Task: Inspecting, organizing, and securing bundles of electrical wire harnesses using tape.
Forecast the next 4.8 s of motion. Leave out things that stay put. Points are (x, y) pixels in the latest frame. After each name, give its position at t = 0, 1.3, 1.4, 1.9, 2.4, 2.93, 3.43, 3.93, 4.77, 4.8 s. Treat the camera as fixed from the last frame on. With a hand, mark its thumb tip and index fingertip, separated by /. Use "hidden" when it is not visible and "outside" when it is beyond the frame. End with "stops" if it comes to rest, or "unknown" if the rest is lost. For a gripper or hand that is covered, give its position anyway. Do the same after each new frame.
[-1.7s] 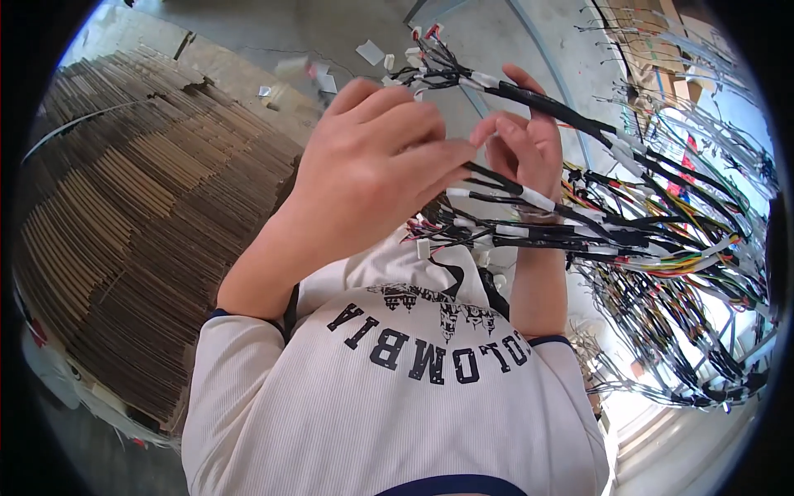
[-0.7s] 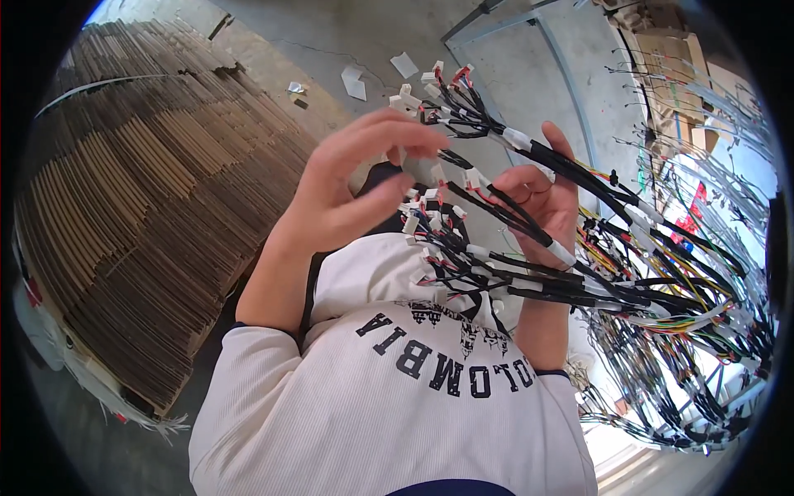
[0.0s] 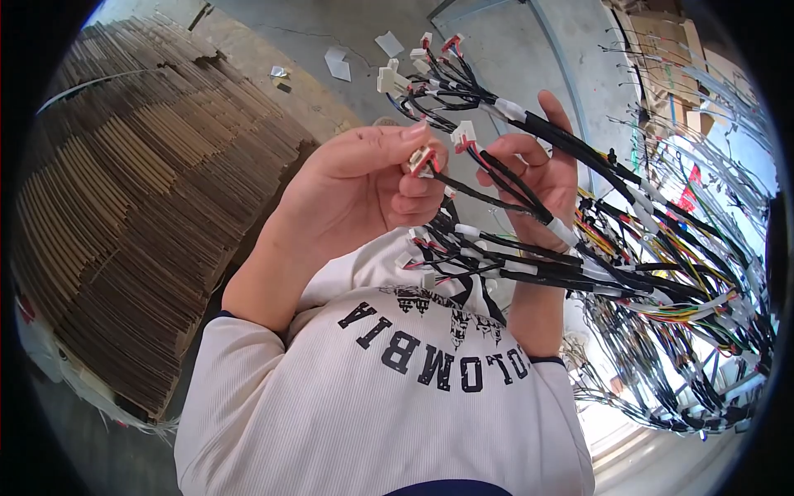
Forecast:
black wire harness with white connectors: (562, 232) (561, 233) (561, 234) (556, 248) (553, 254) (569, 226) (587, 148) hidden hidden hidden
black wire harness with white connectors: hidden hidden hidden hidden hidden hidden (543, 228) (511, 161) stops
bunch of black wire harnesses: (558, 138) (560, 141) (559, 142) (567, 144) (568, 144) (569, 138) (603, 149) (594, 142) (569, 132) (569, 131)
left hand: (411, 122)/(422, 168) (445, 125)/(450, 149) (445, 123)/(453, 155) (432, 113)/(451, 154) (412, 110)/(442, 154) (420, 65)/(465, 97) (483, 193)/(490, 174) (418, 89)/(427, 74) (381, 130)/(355, 71) (375, 125)/(358, 68)
right hand: (523, 176)/(544, 94) (505, 207)/(537, 95) (502, 202)/(541, 95) (500, 207)/(530, 88) (501, 210)/(528, 86) (508, 182)/(537, 87) (605, 164)/(559, 80) (536, 143)/(557, 89) (512, 187)/(554, 84) (510, 189)/(555, 85)

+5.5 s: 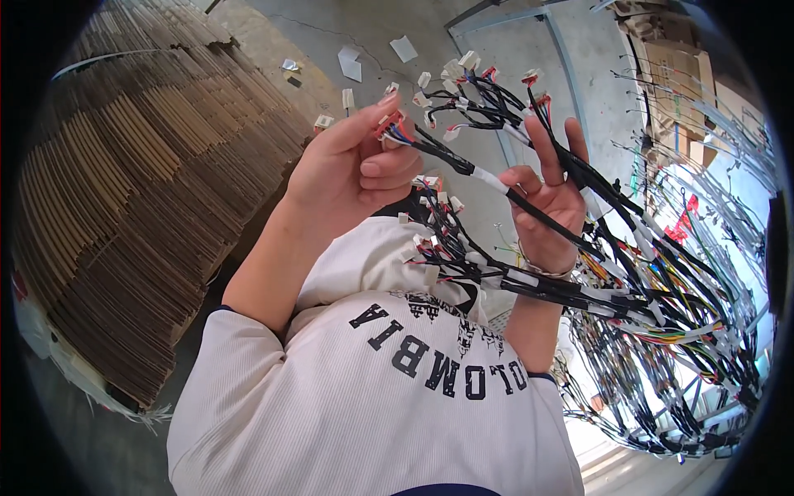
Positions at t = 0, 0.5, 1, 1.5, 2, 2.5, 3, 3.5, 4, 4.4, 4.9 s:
black wire harness with white connectors: (519, 200) (517, 206) (515, 209) (512, 215) (516, 217) (517, 217) (522, 216) hidden hidden hidden hidden
black wire harness with white connectors: hidden hidden hidden hidden hidden hidden hidden hidden (559, 211) (563, 216) (558, 237)
bunch of black wire harnesses: (578, 169) (578, 173) (578, 177) (577, 180) (578, 178) (579, 176) (579, 178) (613, 213) stops
left hand: (382, 94)/(397, 136) (374, 99)/(399, 143) (372, 104)/(395, 146) (364, 86)/(384, 93) (355, 82)/(344, 117) (347, 75)/(341, 127) (350, 69)/(347, 114) (497, 238)/(511, 206) (499, 184)/(527, 155) (443, 177)/(461, 96) (435, 120)/(457, 162)
right hand: (526, 224)/(568, 120) (524, 231)/(568, 122) (525, 234)/(566, 123) (526, 240)/(563, 127) (528, 237)/(576, 129) (532, 237)/(577, 128) (552, 234)/(574, 128) (546, 146)/(512, 175) (520, 215)/(519, 172) (543, 219)/(519, 168) (538, 249)/(508, 189)

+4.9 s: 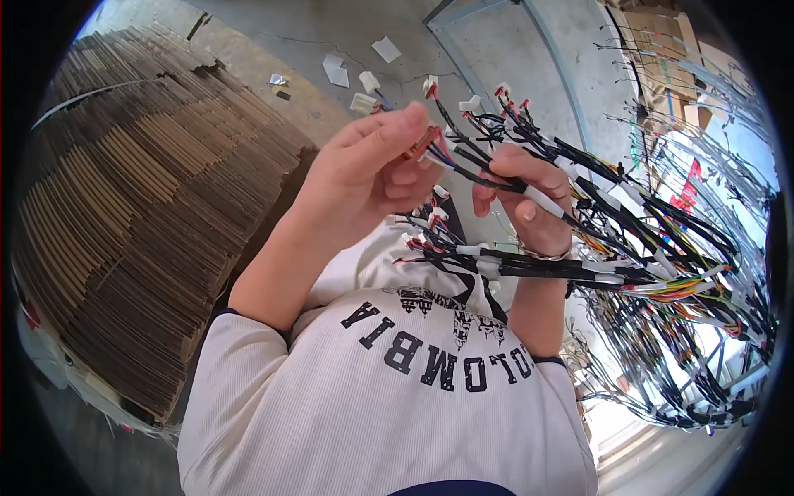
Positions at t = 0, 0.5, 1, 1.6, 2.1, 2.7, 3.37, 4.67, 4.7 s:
black wire harness with white connectors: (545, 202) (541, 219) (544, 223) (550, 251) (555, 130) hidden hidden hidden hidden
black wire harness with white connectors: hidden hidden hidden hidden hidden (502, 158) (494, 156) (487, 183) (488, 183)
left hand: (400, 102)/(430, 141) (414, 107)/(419, 187) (412, 84)/(434, 97) (384, 59)/(372, 124) (311, 38)/(325, 32) (435, 142)/(457, 111) (345, 93)/(368, 137) (357, 81)/(350, 175) (358, 81)/(350, 175)
right hand: (526, 218)/(489, 162) (525, 238)/(485, 179) (531, 244)/(489, 194) (536, 286)/(508, 238) (572, 121)/(532, 138) (522, 197)/(505, 142) (544, 194)/(514, 154) (548, 232)/(523, 196) (548, 232)/(523, 196)

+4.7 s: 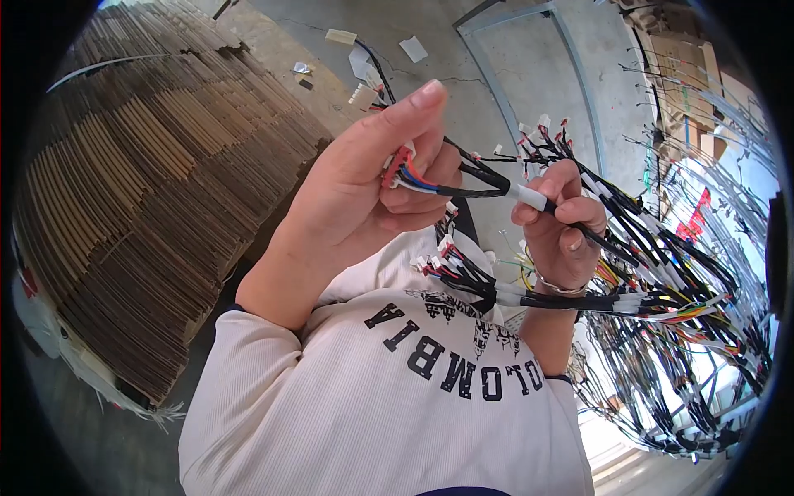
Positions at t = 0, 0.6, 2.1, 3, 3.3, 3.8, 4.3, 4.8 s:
black wire harness with white connectors: (531, 197) (534, 196) (542, 132) hidden hidden hidden hidden hidden
black wire harness with white connectors: hidden hidden hidden hidden (517, 226) (528, 220) (540, 182) (564, 163)
left hand: (418, 79)/(399, 173) (359, 110)/(374, 67) (320, 63)/(337, 67) (506, 256)/(511, 241) (512, 247)/(512, 228) (507, 221)/(515, 206) (475, 152)/(513, 106) (451, 227)/(460, 208)
right hand: (576, 249)/(556, 213) (579, 244)/(559, 213) (579, 162)/(540, 175) (565, 144)/(558, 126) (555, 140)/(548, 124) (539, 149)/(530, 128) (526, 180)/(518, 137) (591, 161)/(564, 140)

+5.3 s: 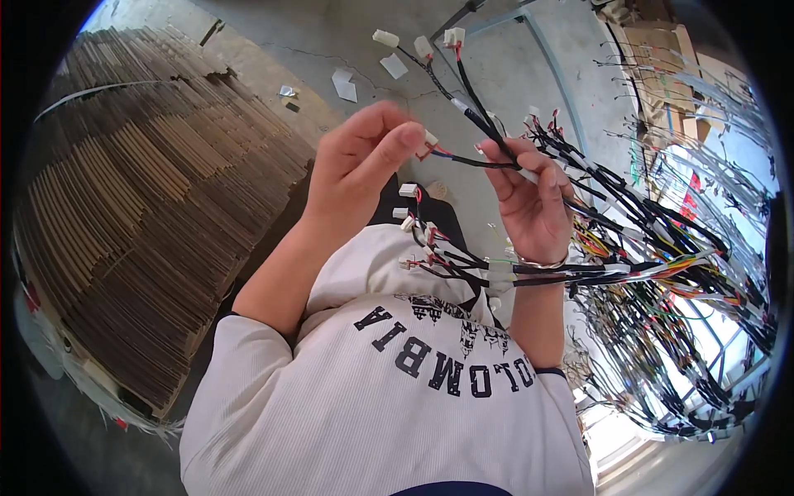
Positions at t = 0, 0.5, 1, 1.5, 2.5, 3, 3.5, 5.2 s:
black wire harness with white connectors: (530, 176) (535, 199) (537, 204) (532, 209) (536, 199) (535, 193) hidden hidden
black wire harness with white connectors: hidden hidden hidden hidden hidden hidden (507, 250) (544, 223)
left hand: (410, 126)/(422, 138) (418, 114)/(440, 177) (417, 113)/(438, 182) (381, 69)/(399, 60) (396, 51)/(418, 101) (389, 44)/(424, 85) (473, 256)/(482, 237) (445, 136)/(450, 108)
right hand: (556, 172)/(521, 157) (569, 203)/(525, 182) (571, 208)/(527, 187) (565, 219)/(518, 200) (564, 215)/(523, 196) (557, 179)/(521, 177) (550, 138)/(517, 122) (558, 239)/(490, 193)

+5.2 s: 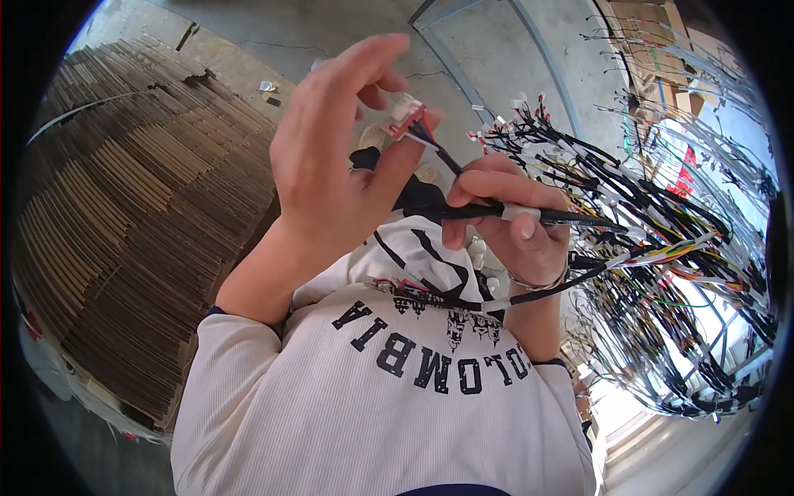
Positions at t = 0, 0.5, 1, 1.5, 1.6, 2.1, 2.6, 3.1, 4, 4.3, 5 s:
black wire harness with white connectors: (521, 213) (523, 238) (522, 246) (523, 247) (523, 246) (535, 201) (538, 194) (539, 185) (535, 187) (534, 172) hidden
left hand: (406, 123)/(406, 93) (428, 154)/(431, 113) (446, 171)/(440, 117) (449, 165)/(447, 119) (453, 163)/(447, 119) (314, 181)/(326, 85) (350, 152)/(333, 127) (357, 150)/(345, 117) (369, 140)/(373, 95) (373, 121)/(381, 91) (420, 204)/(444, 179)
right hand: (538, 232)/(459, 183) (543, 258)/(460, 216) (533, 267)/(458, 229) (534, 270)/(458, 230) (535, 269)/(460, 229) (557, 213)/(478, 156) (558, 205)/(490, 142) (558, 189)/(499, 127) (555, 196)/(486, 138) (544, 183)/(491, 118) (535, 122)/(506, 98)

